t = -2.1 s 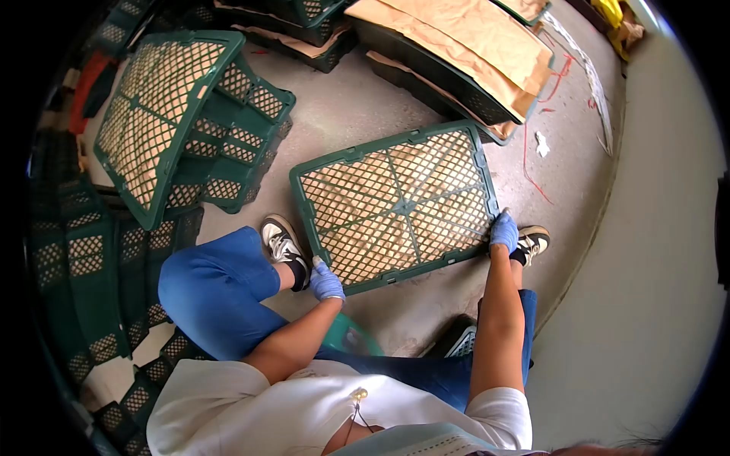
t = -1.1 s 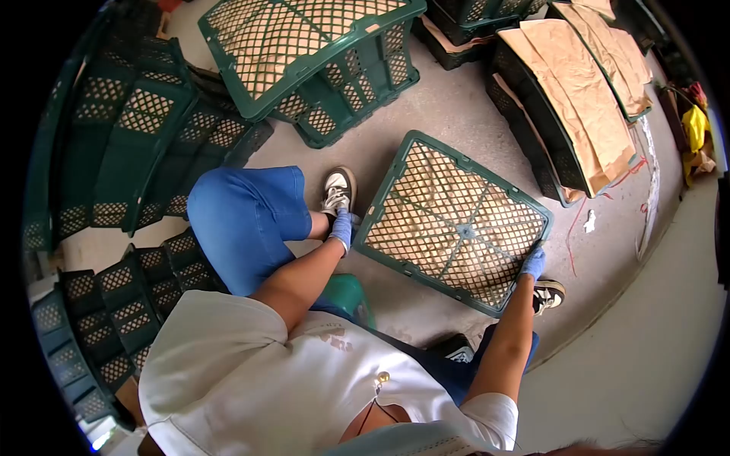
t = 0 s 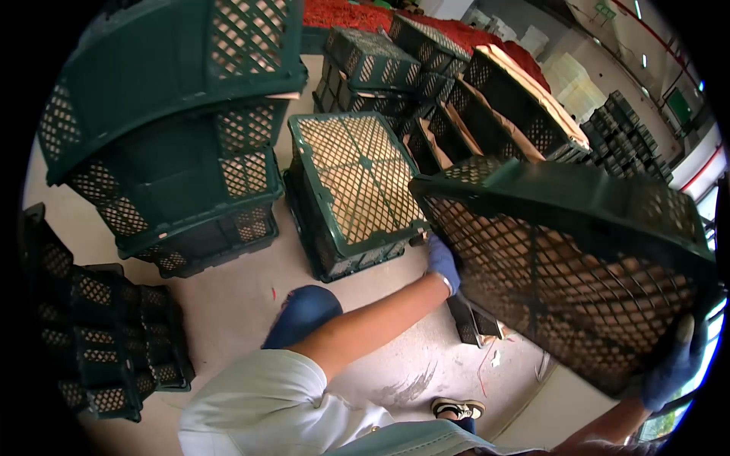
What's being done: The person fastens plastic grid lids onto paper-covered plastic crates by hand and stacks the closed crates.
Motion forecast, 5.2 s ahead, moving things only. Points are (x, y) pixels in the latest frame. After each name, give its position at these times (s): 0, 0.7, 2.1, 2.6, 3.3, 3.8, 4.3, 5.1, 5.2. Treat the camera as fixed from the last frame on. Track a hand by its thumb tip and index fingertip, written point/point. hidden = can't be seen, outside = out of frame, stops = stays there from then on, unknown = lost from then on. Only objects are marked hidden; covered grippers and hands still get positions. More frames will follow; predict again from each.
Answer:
green lidded crate lined with brown paper: (559, 262) (398, 185) (378, 166) (377, 180) stops
green crate covered with brown paper: (479, 319) (479, 319) (479, 319) (513, 279) (505, 288) (503, 303) (452, 334) (409, 360) (410, 358)
left hand: (438, 234)/(466, 232) (413, 248)/(424, 247) (375, 257)/(377, 258) (420, 320)/(422, 321) (407, 292)/(405, 289) (473, 258)/(462, 246) (405, 281)/(394, 286) (369, 321)/(370, 308) (386, 347)/(398, 332)
right hand: (683, 319)/(684, 303) (412, 286)/(422, 287) (460, 214)/(461, 210) (500, 339)/(494, 341) (487, 345)/(485, 348) (512, 356)/(506, 356) (494, 368)/(485, 372) (421, 389)/(438, 388) (416, 400)/(428, 397)

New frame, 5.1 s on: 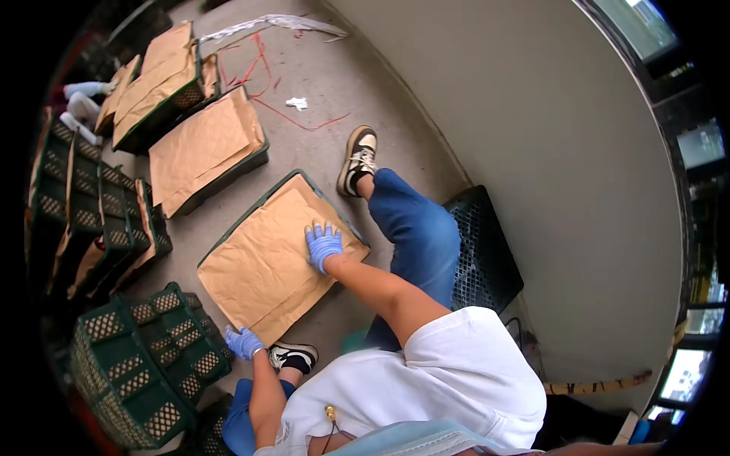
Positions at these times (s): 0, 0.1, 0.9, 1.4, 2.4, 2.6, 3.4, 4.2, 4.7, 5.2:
green plastic grid lid: (479, 251) (479, 251) (469, 259) (493, 242) (261, 253) (267, 261) stops
left hand: (244, 323)/(232, 322) (263, 309)/(243, 299) (296, 301)/(286, 286) (316, 309)/(296, 289) (323, 324)/(307, 308) (301, 312)/(301, 313) (217, 232)/(219, 233) (224, 218)/(226, 226) (220, 216)/(227, 226) (224, 221)/(225, 219)
right hand: (310, 253)/(309, 226) (324, 264)/(320, 242) (434, 279)/(436, 271) (513, 267)/(518, 261) (305, 265)/(302, 265) (314, 272)/(311, 275) (252, 198)/(258, 196) stops

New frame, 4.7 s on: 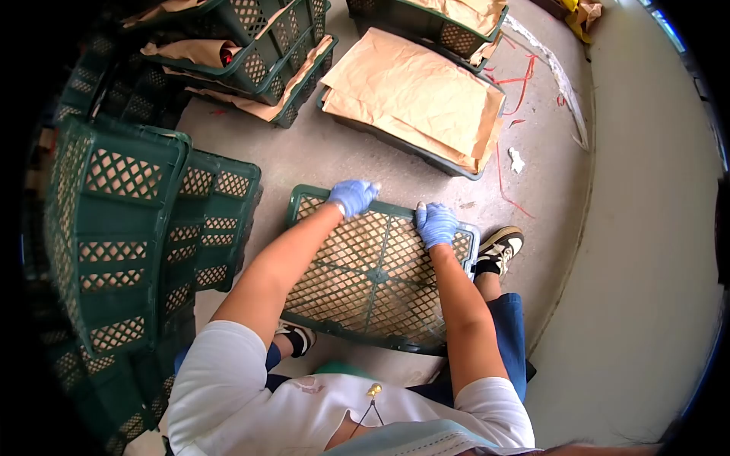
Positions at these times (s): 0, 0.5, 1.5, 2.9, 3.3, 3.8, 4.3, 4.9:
green plastic grid lid: (378, 275) (378, 275) (376, 277) (367, 291) (365, 282) (366, 286) (366, 287) (348, 296)
left hand: (379, 185)/(371, 195) (380, 197)/(379, 191) (358, 204)/(356, 203) (350, 355)/(358, 334) (341, 336)/(358, 325) (281, 272)/(272, 260) (279, 277)/(272, 272) (277, 275)/(281, 276)
right hand: (422, 204)/(427, 212) (421, 204)/(426, 212) (421, 202)/(426, 209) (362, 245)/(374, 214) (340, 222)/(354, 206) (339, 218)/(354, 204) (350, 207)/(355, 201) (275, 231)/(276, 228)

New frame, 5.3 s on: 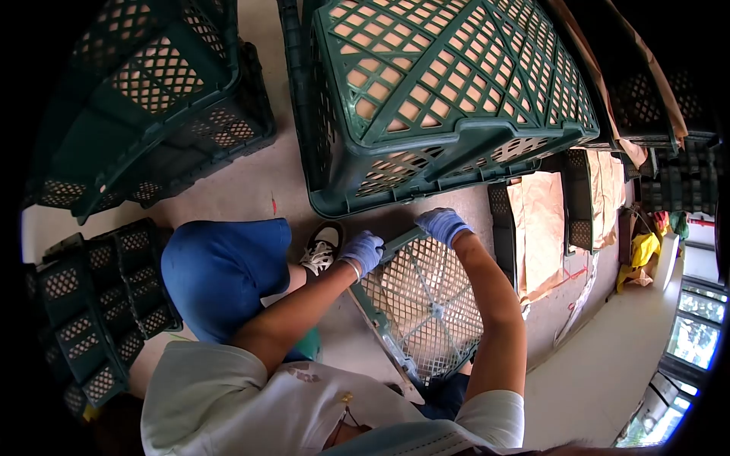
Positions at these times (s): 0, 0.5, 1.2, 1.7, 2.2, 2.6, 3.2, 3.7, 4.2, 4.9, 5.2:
green plastic grid lid: (436, 309) (433, 307) (433, 308) (432, 306) (432, 307) (433, 307) (427, 296) (431, 300) (436, 308) stops
left hand: (378, 247)/(380, 239) (377, 244)/(372, 243) (393, 234)/(381, 236) (424, 227)/(407, 220) (427, 222)/(412, 225) (438, 208)/(421, 218) (387, 238)/(374, 236) (379, 245)/(376, 241) (376, 249)/(375, 241) (378, 243)/(375, 243) (374, 216)/(368, 225)
right hand: (422, 227)/(423, 224) (418, 217)/(415, 216) (436, 205)/(440, 205) (439, 205)/(443, 207) (444, 201)/(444, 209) (450, 197)/(447, 209) (456, 199)/(453, 206) (446, 285)/(451, 278) (430, 315)/(440, 308) (433, 324)/(444, 316) (433, 324)/(445, 316)

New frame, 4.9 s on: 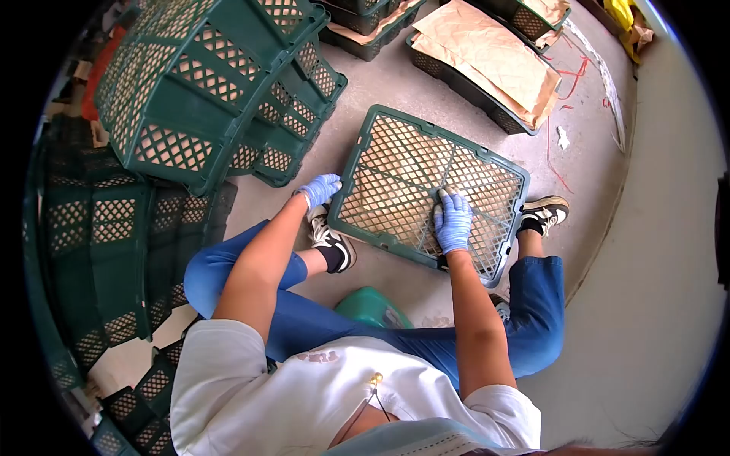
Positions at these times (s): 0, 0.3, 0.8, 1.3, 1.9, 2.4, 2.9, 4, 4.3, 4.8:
green crate covered with brown paper: (431, 194) (431, 194) (431, 194) (431, 194) (431, 194) (431, 194) (431, 194) (435, 172) (429, 159) (412, 178)
green plastic grid lid: (436, 193) (436, 193) (436, 193) (436, 193) (436, 193) (436, 193) (436, 193) (438, 168) (430, 156) (412, 174)
left hand: (342, 183)/(345, 185) (340, 167)/(347, 178) (347, 164)/(338, 173) (347, 234)/(352, 231) (359, 230)/(353, 222) (387, 243)/(380, 239) (386, 237)/(383, 235) (364, 193)/(358, 187) (361, 164)/(352, 156) (341, 173)/(329, 172)
right hand: (440, 208)/(444, 192) (440, 208)/(444, 191) (441, 208)/(446, 191) (418, 264)/(418, 258) (438, 271)/(436, 263) (446, 265)/(446, 264) (442, 261)/(442, 255) (416, 240)/(405, 250) (525, 193)/(531, 190) (461, 264)/(460, 264)

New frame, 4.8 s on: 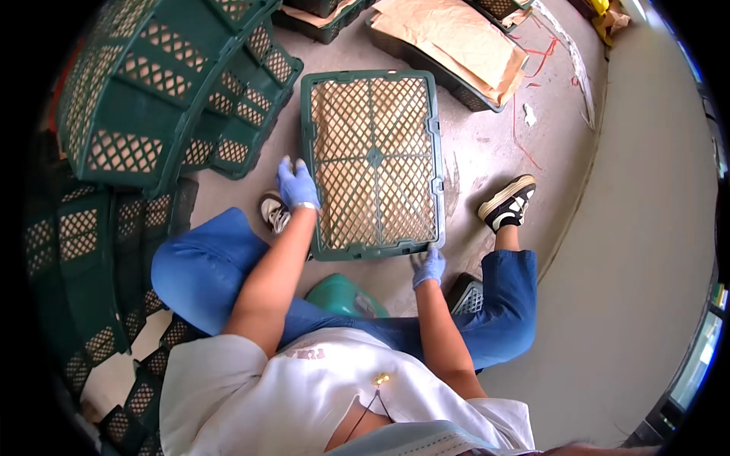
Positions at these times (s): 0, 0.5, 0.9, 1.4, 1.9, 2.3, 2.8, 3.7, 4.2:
left hand: (300, 159)/(287, 159) (361, 250)/(363, 253) (357, 249)/(358, 251) (319, 232)/(320, 232) (319, 227)/(318, 224) (318, 235)/(317, 230) (283, 233)/(304, 228) (275, 228)/(292, 225) (274, 228)/(282, 234)
right hand: (430, 245)/(429, 246) (406, 251)/(404, 250) (405, 244)/(399, 246) (367, 242)/(363, 241) (360, 240)/(360, 236) (369, 244)/(367, 239) (363, 251)/(360, 247) (376, 256)/(377, 249) (354, 263)/(349, 268)

